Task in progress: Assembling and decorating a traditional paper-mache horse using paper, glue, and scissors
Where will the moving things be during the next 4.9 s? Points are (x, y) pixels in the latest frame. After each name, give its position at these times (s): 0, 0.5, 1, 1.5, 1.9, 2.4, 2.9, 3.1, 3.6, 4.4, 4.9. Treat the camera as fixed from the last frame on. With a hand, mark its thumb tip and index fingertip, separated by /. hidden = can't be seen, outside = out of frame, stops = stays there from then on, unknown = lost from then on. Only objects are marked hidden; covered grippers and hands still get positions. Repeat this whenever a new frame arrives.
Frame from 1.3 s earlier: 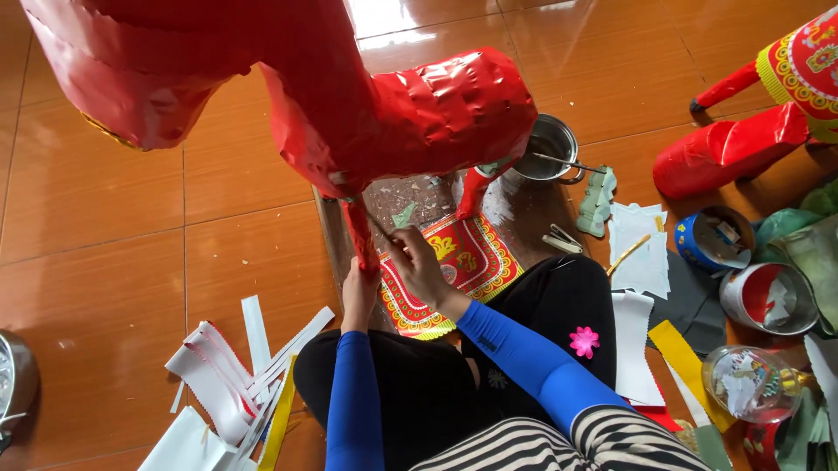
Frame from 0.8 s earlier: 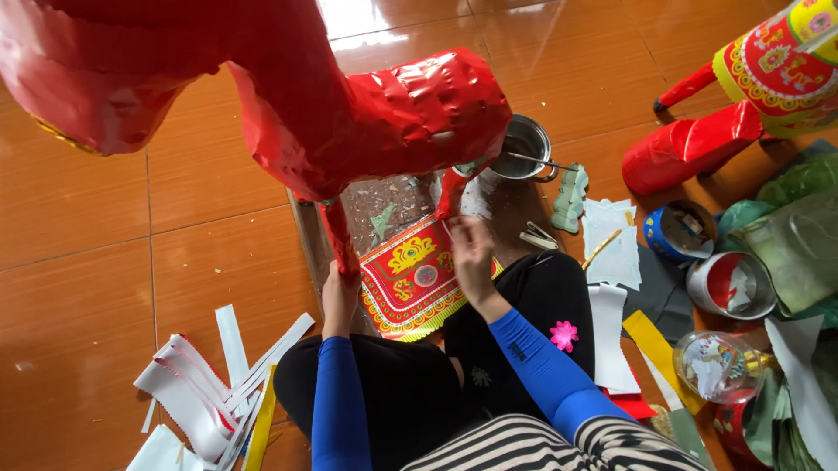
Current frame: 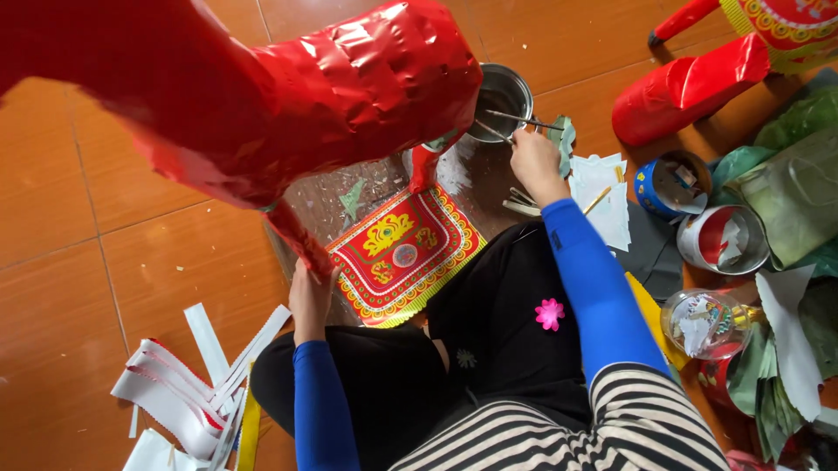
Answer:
thin wooden glue stick: (498, 133) (482, 145) (421, 246) (434, 249) (452, 258) (429, 227) (489, 115) (505, 118) stops
pale green paper cutout: (563, 141) (563, 141) (563, 141) (563, 141) (563, 141) (563, 141) (563, 141) (563, 141) (551, 129) (539, 143) (536, 146)
left hand: (342, 269)/(313, 263) (385, 289)/(358, 256) (385, 320)/(352, 273) (384, 324)/(351, 278) (385, 325)/(351, 279) (383, 321)/(350, 275) (377, 308)/(344, 263) (375, 306)/(344, 260) (370, 303)/(344, 255) (366, 308)/(341, 261) (370, 308)/(342, 262)
right hand: (515, 145)/(513, 139) (505, 154)/(500, 157) (448, 242)/(443, 238) (444, 240)/(438, 243) (461, 248)/(459, 249) (441, 220)/(437, 218) (509, 128)/(505, 118) (517, 168)/(519, 169) (531, 156)/(540, 160) (537, 163)/(539, 165) (543, 164)/(544, 166)

